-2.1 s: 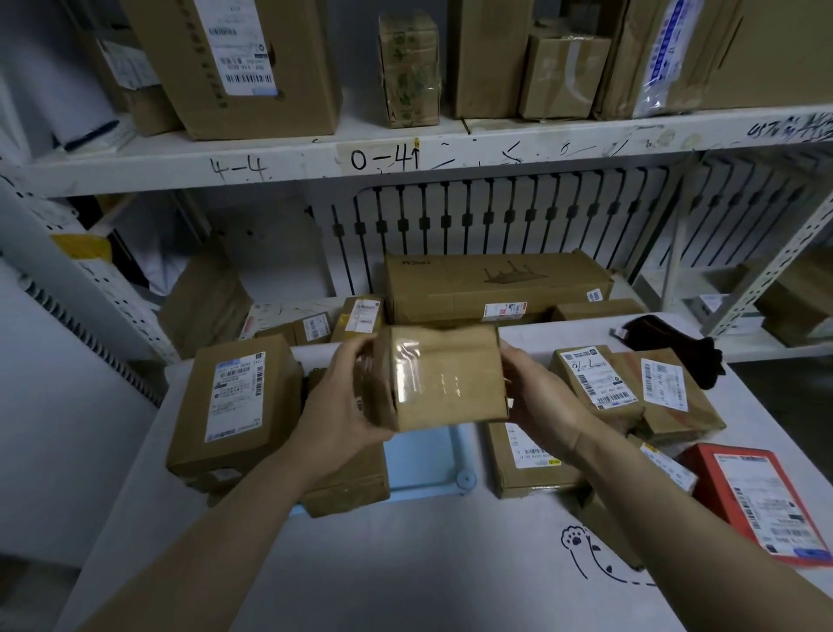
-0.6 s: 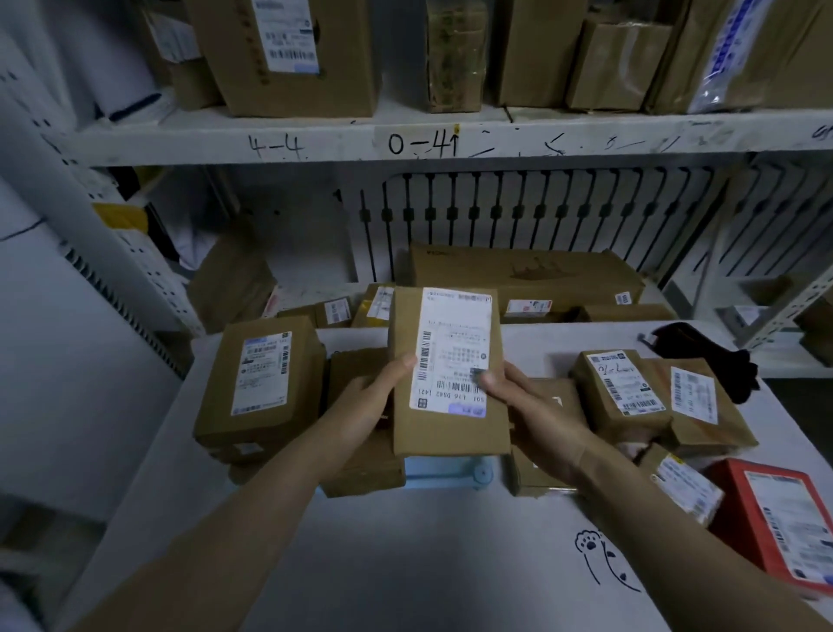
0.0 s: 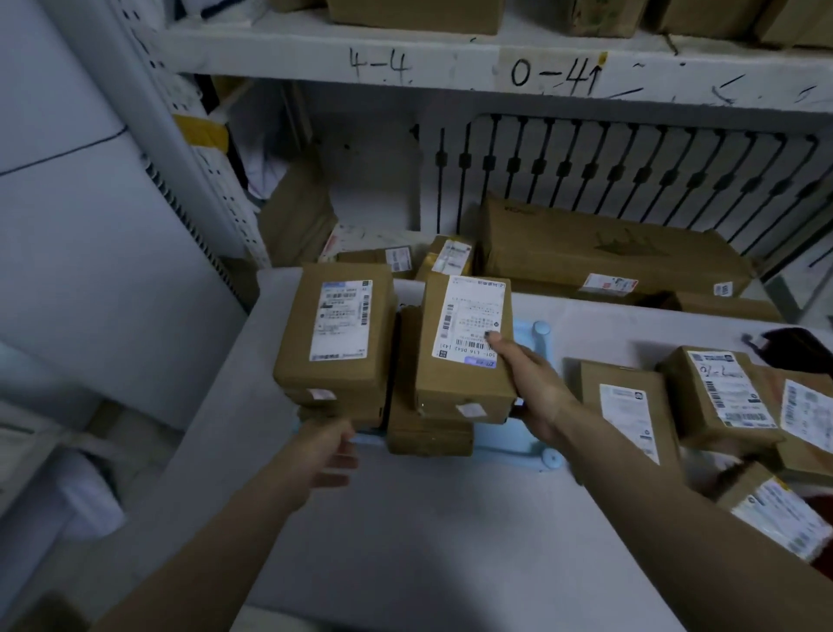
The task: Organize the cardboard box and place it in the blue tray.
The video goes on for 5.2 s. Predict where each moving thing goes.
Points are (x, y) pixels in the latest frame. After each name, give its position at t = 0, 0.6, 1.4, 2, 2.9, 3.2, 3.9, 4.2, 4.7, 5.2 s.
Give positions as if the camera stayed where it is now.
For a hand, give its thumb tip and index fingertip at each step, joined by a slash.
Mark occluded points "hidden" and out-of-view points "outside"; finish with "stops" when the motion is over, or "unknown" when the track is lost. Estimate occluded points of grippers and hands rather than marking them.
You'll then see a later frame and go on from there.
tall cardboard box with blue-marked label: (465, 345) (433, 348) (428, 348) (421, 341) stops
flat cardboard box with yellow-marked label: (631, 417) (631, 417) (631, 417) (631, 417) (634, 426) (627, 425) (637, 411) (631, 400) (574, 379) (599, 375)
left hand: (352, 430)/(354, 438) (294, 346)/(292, 359) (303, 342)/(272, 357) (539, 372)/(536, 352) (632, 455)/(610, 447) (617, 449)/(619, 453) (599, 399)/(590, 382) (583, 400)/(578, 371) (522, 370)/(524, 317) (549, 361)/(541, 298)
right hand: (488, 334)/(481, 344) (449, 338)/(440, 352) (453, 327)/(460, 343) (618, 411)/(605, 430) (652, 446)/(650, 451) (652, 434)/(678, 447) (685, 451)/(674, 434) (679, 460)/(675, 429) (623, 435)/(629, 407) (649, 409)/(659, 385)

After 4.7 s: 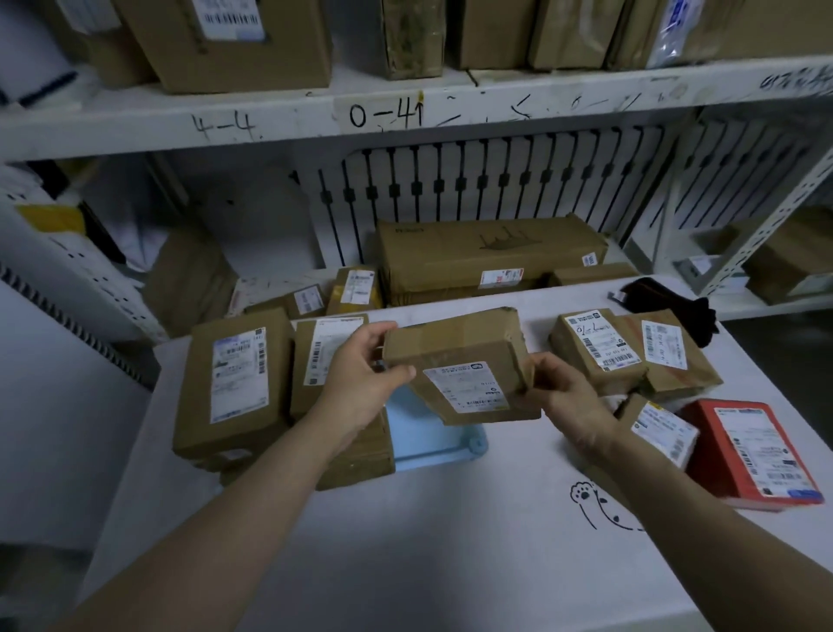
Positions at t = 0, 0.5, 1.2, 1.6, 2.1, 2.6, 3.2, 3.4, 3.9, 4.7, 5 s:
flat cardboard box with yellow-marked label: (462, 367) (479, 358) (535, 363) (516, 381) (517, 374) (521, 360) (512, 356) (515, 356) (513, 360) (509, 356) (519, 358)
left hand: (414, 371)/(403, 325) (433, 357)/(413, 304) (515, 379)/(513, 337) (490, 395)/(489, 359) (506, 381)/(494, 331) (488, 377)/(489, 338) (487, 373)/(475, 316) (509, 368)/(502, 312) (470, 368)/(473, 329) (464, 353)/(444, 296) (497, 367)/(498, 319)
right hand: (516, 404)/(513, 378) (524, 375)/(527, 353) (564, 365)/(554, 299) (562, 391)/(560, 360) (561, 378)/(552, 345) (557, 373)/(551, 324) (550, 368)/(543, 343) (546, 366)/(533, 338) (559, 366)/(563, 308) (553, 359)/(562, 326) (541, 365)/(545, 325)

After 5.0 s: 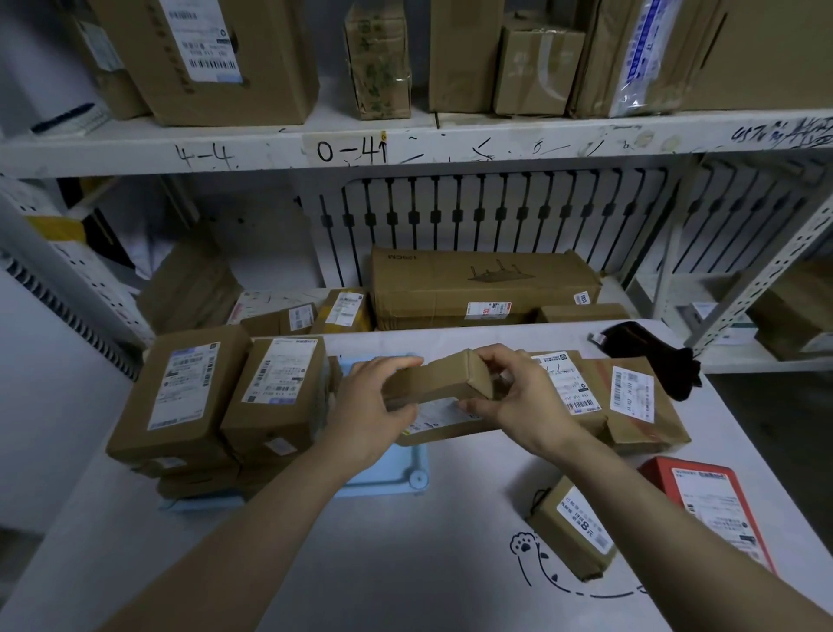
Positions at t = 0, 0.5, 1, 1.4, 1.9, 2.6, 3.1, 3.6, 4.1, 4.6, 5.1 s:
flat cardboard box with yellow-marked label: (440, 395) (434, 386) (430, 382) (412, 378) (414, 374) (426, 369) (427, 365) (419, 336) (365, 360) (228, 364) (168, 374)
left hand: (414, 402)/(420, 353) (393, 403)/(392, 371) (383, 401)/(382, 360) (368, 403)/(374, 371) (367, 403)/(372, 366) (369, 396)/(368, 366) (365, 397)/(361, 357) (374, 353)/(354, 325) (242, 364)/(237, 349) (110, 409)/(112, 416) (99, 396)/(126, 400)
right hand: (460, 403)/(463, 364) (466, 396)/(490, 326) (465, 400)/(470, 358) (463, 396)/(469, 361) (462, 388)/(468, 354) (492, 377)/(478, 345) (503, 369)/(494, 344) (473, 367)/(476, 331) (414, 349)/(409, 347) (274, 347)/(271, 351) (210, 353)/(224, 351)

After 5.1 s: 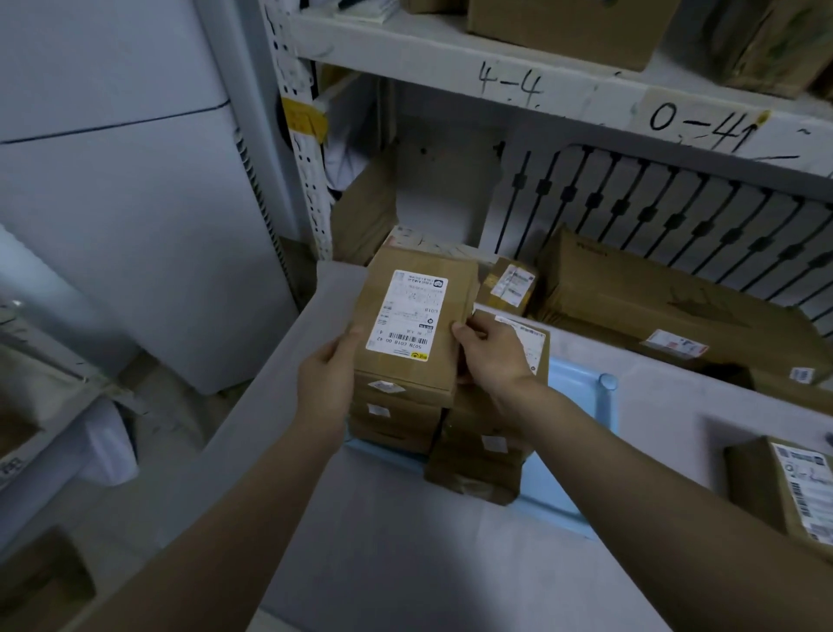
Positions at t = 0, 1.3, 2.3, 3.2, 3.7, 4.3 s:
flat cardboard box with yellow-marked label: (409, 324) (363, 306) stops
small worn cardboard box with large label: outside outside outside (742, 578) (764, 527) (800, 503)
left hand: (355, 329)/(372, 340) (684, 490)/(703, 490) (765, 627)/(749, 627) (729, 589)/(714, 562) (744, 562)/(723, 511) (783, 527)/(750, 446)
right hand: (458, 319)/(458, 316) (788, 562)/(785, 563) outside outside/(770, 582) (785, 600)/(794, 538) (807, 570)/outside

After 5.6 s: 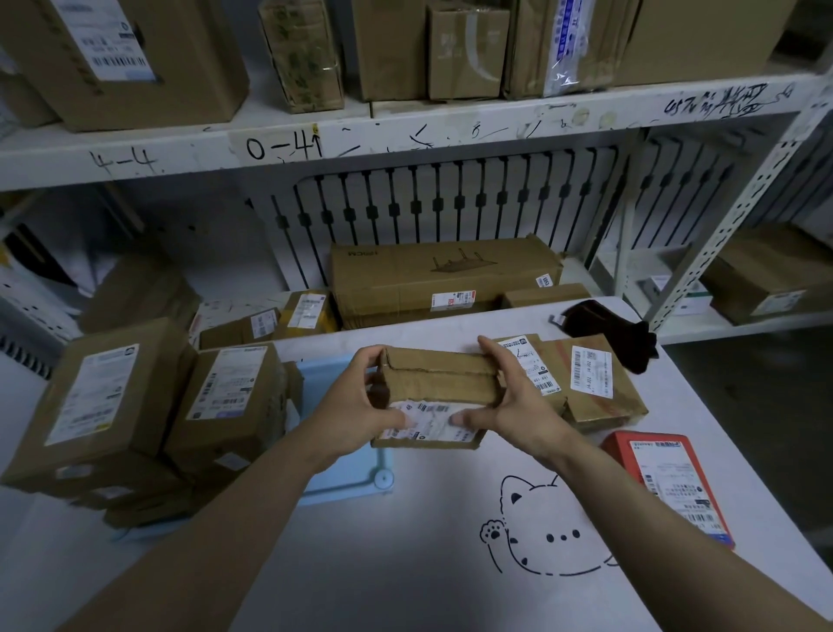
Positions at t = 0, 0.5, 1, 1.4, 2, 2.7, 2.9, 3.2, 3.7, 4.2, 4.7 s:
small worn cardboard box with large label: (436, 396) (434, 395) (439, 392) (436, 391) (424, 384) (421, 358) (413, 357) (405, 356) (411, 360) (417, 382) (420, 400)
left hand: (411, 422)/(399, 353) (402, 421)/(391, 367) (424, 418)/(413, 340) (420, 416)/(409, 344) (392, 403)/(402, 366) (442, 390)/(401, 349) (443, 381)/(388, 340) (434, 367)/(372, 326) (405, 364)/(386, 345) (389, 340)/(398, 368) (378, 345)/(398, 391)
right hand: (450, 425)/(473, 340) (464, 425)/(474, 369) (458, 428)/(465, 356) (449, 416)/(471, 333) (445, 428)/(451, 369) (432, 404)/(458, 350) (424, 404)/(451, 345) (441, 369)/(443, 339) (454, 367)/(447, 352) (455, 349)/(438, 342) (452, 355)/(432, 349)

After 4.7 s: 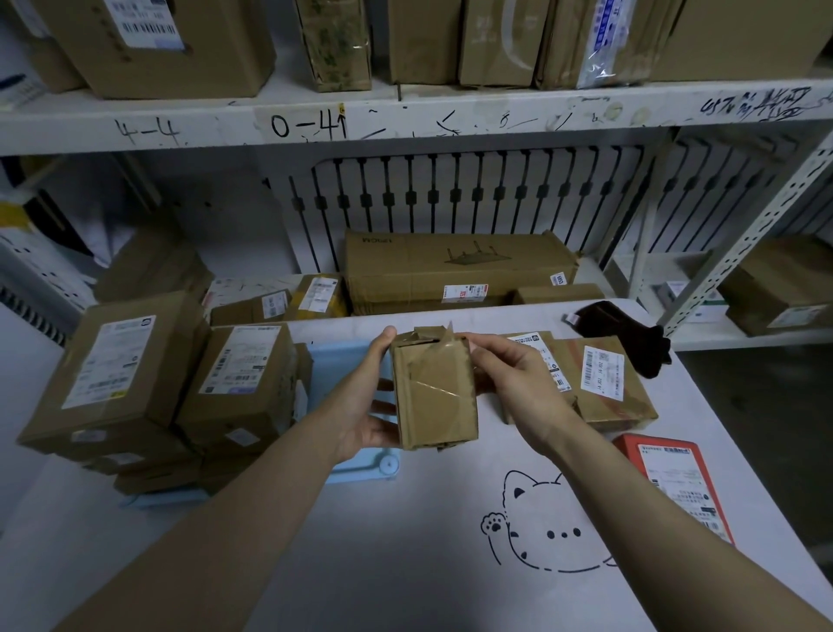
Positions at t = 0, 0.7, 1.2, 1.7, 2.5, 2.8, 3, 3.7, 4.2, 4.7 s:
small worn cardboard box with large label: (433, 388) (425, 355) (426, 347) (423, 341) (398, 348) (346, 348) (306, 347) (241, 341) (233, 347) (233, 347)
left hand: (395, 331)/(410, 379) (393, 355)/(419, 357) (380, 377)/(407, 364) (402, 332)/(397, 331) (373, 360)/(360, 341) (301, 357)/(308, 350) (202, 346)/(196, 341) (102, 407)/(61, 395) (113, 390)/(91, 375) (366, 396)/(369, 375)
right hand: (469, 346)/(449, 338) (441, 356)/(494, 308) (439, 372)/(457, 326) (419, 367)/(465, 314) (390, 362)/(421, 324) (344, 350)/(354, 336) (287, 342)/(316, 326) (223, 324)/(235, 332) (250, 329)/(275, 341) (452, 398)/(451, 408)

